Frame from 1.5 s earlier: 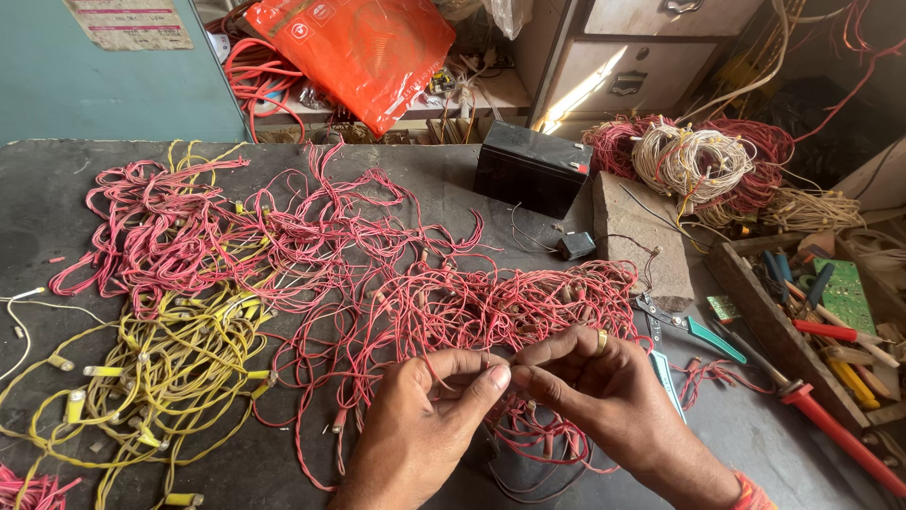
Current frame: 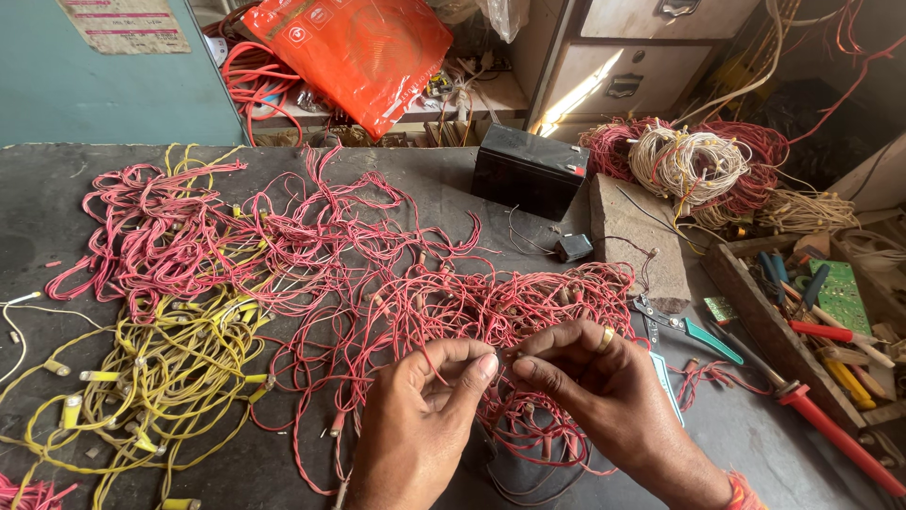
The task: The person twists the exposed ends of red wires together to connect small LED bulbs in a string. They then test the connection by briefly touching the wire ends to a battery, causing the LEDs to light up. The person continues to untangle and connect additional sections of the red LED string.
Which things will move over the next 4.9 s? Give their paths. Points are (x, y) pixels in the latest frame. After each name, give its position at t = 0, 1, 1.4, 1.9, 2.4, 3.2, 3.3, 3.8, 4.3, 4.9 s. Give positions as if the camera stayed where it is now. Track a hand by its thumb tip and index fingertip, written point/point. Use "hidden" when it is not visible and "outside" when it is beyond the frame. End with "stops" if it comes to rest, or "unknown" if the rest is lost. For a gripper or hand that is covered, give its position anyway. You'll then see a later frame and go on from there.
left hand: (487, 360)/(488, 350) (490, 361)/(492, 347) (491, 365)/(489, 360) (492, 375)/(488, 361) (493, 375)/(488, 354) (492, 367)/(488, 349) (490, 368)/(487, 350) (491, 369)/(488, 350) (490, 374)/(493, 355) (513, 358)/(484, 381)
right hand: (531, 371)/(527, 358) (530, 373)/(518, 345) (528, 380)/(512, 351) (525, 381)/(511, 353) (521, 379)/(507, 367) (532, 368)/(529, 333) (533, 369)/(527, 328) (531, 367)/(516, 325) (532, 367)/(514, 350) (523, 371)/(507, 359)

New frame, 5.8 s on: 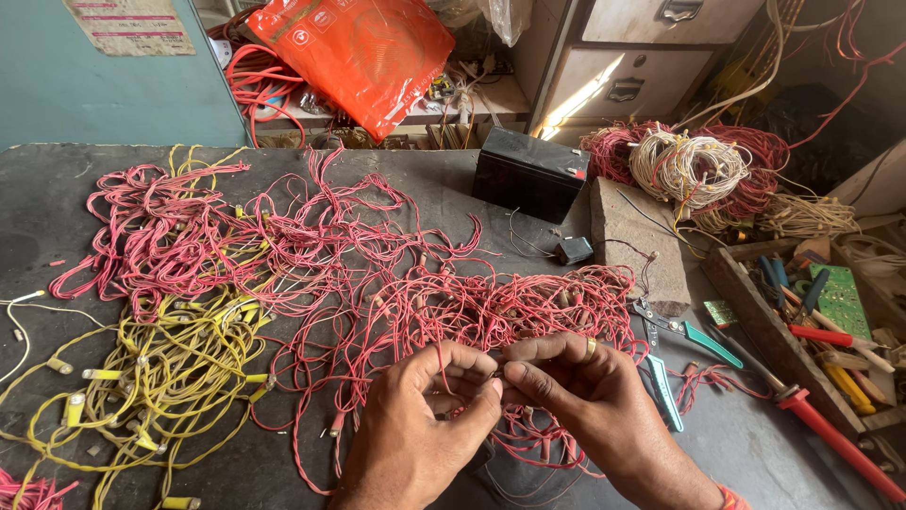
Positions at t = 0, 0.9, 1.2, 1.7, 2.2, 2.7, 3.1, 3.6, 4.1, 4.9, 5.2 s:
left hand: (499, 387)/(492, 368) (491, 383)/(493, 367) (498, 365)/(493, 381) (492, 362)/(490, 375) (495, 376)/(493, 375) (488, 371)/(495, 372) (496, 384)/(499, 372) (489, 393)/(503, 396) (488, 385)/(501, 390) stops

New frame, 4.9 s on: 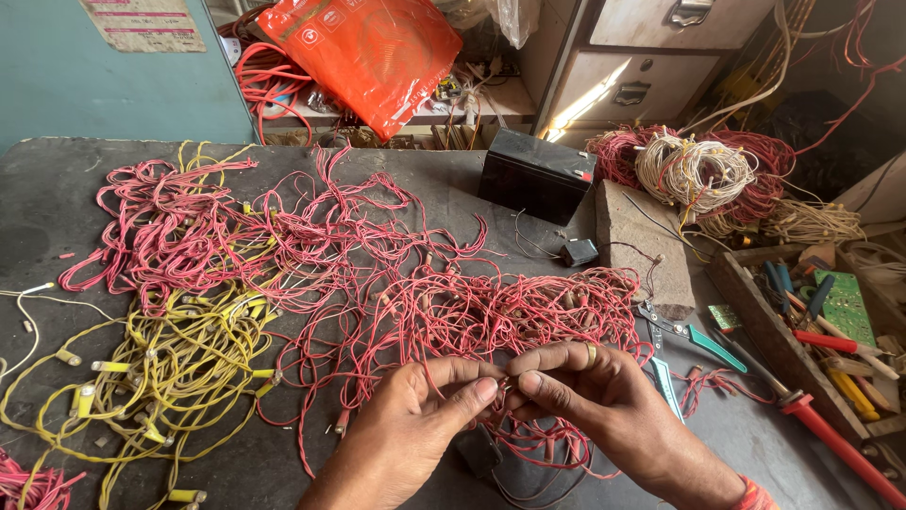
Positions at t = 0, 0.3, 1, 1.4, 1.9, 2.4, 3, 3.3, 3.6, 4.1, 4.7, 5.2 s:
left hand: (489, 389)/(506, 384) (491, 388)/(506, 388) (490, 381)/(501, 379) (491, 381)/(502, 375) (490, 381)/(501, 375) (488, 374)/(503, 372) (499, 387)/(507, 376) (487, 384)/(508, 373) (488, 384)/(500, 377) (490, 381)/(498, 365) (489, 381)/(501, 375) (508, 386)/(505, 372)

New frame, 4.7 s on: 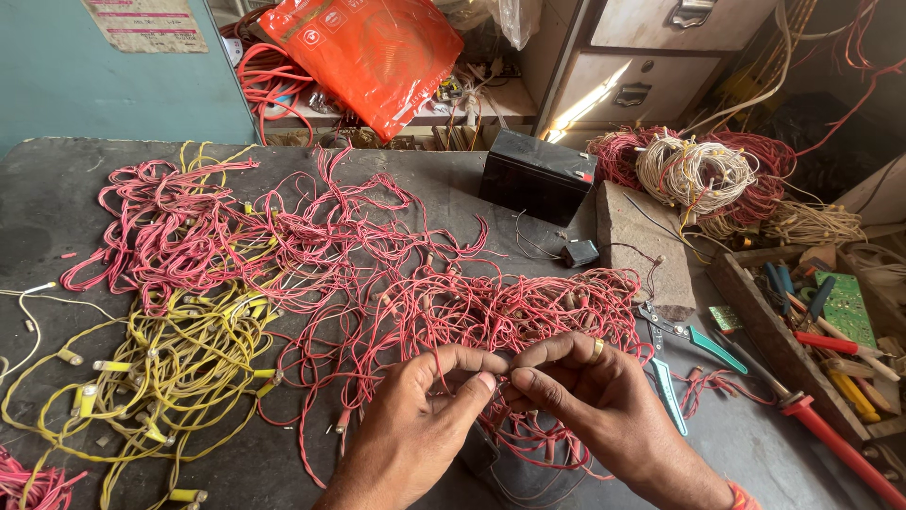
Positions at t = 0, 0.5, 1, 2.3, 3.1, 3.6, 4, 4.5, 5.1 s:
left hand: (490, 381)/(502, 376) (509, 386)/(506, 372) (492, 386)/(505, 369) (486, 387)/(476, 394) (486, 376)/(480, 377) (492, 378)/(481, 398) (499, 372)/(482, 381) stops
right hand: (533, 381)/(520, 367) (530, 380)/(520, 369) (533, 380)/(520, 371) (529, 394)/(517, 385) (529, 396)/(517, 387) (522, 394)/(514, 380) (522, 398)/(514, 390) (514, 402)/(516, 396) (518, 397)/(522, 390)

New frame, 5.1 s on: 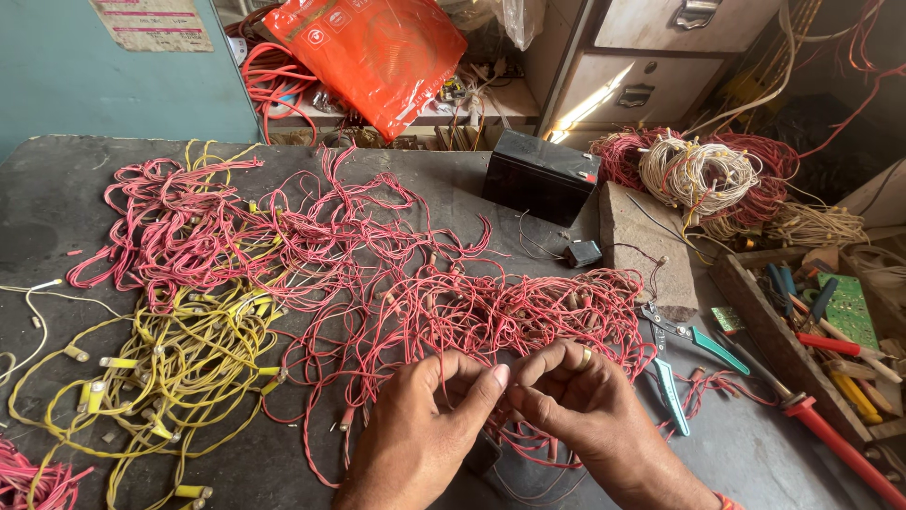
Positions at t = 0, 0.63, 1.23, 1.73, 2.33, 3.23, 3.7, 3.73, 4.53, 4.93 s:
left hand: (505, 371)/(487, 386) (517, 393)/(505, 388) (508, 382)/(496, 379) (515, 405)/(512, 383) (502, 393)/(499, 365) (505, 376)/(507, 357) (510, 385)/(513, 362) stops
right hand: (520, 397)/(525, 389) (532, 386)/(533, 371) (536, 372)/(530, 355) (544, 365)/(527, 353) (544, 374)/(526, 358) (551, 373)/(538, 357) (546, 378)/(534, 362) (546, 378)/(534, 362) (549, 372)/(535, 357) (544, 381)/(533, 360)

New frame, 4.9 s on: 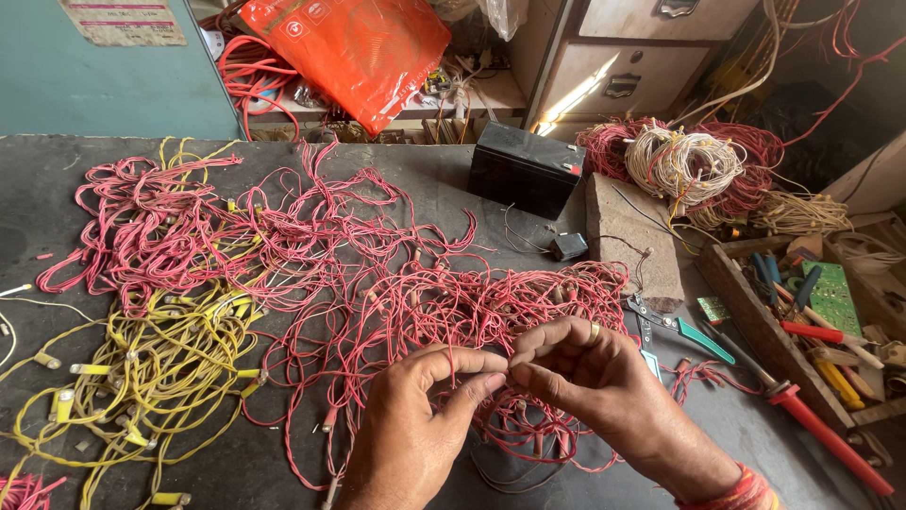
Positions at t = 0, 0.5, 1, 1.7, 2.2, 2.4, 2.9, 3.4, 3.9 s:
left hand: (495, 380)/(499, 358) (500, 377)/(491, 357) (498, 376)/(486, 355) (494, 366)/(481, 349) (495, 371)/(478, 349) (494, 372)/(475, 351) (496, 369)/(478, 358) stops
right hand: (530, 375)/(519, 355) (530, 378)/(519, 344) (533, 369)/(521, 333) (544, 359)/(529, 345) (538, 366)/(522, 355) (537, 368)/(520, 362) (530, 375)/(518, 347) (521, 388)/(517, 368) (523, 389)/(517, 378)

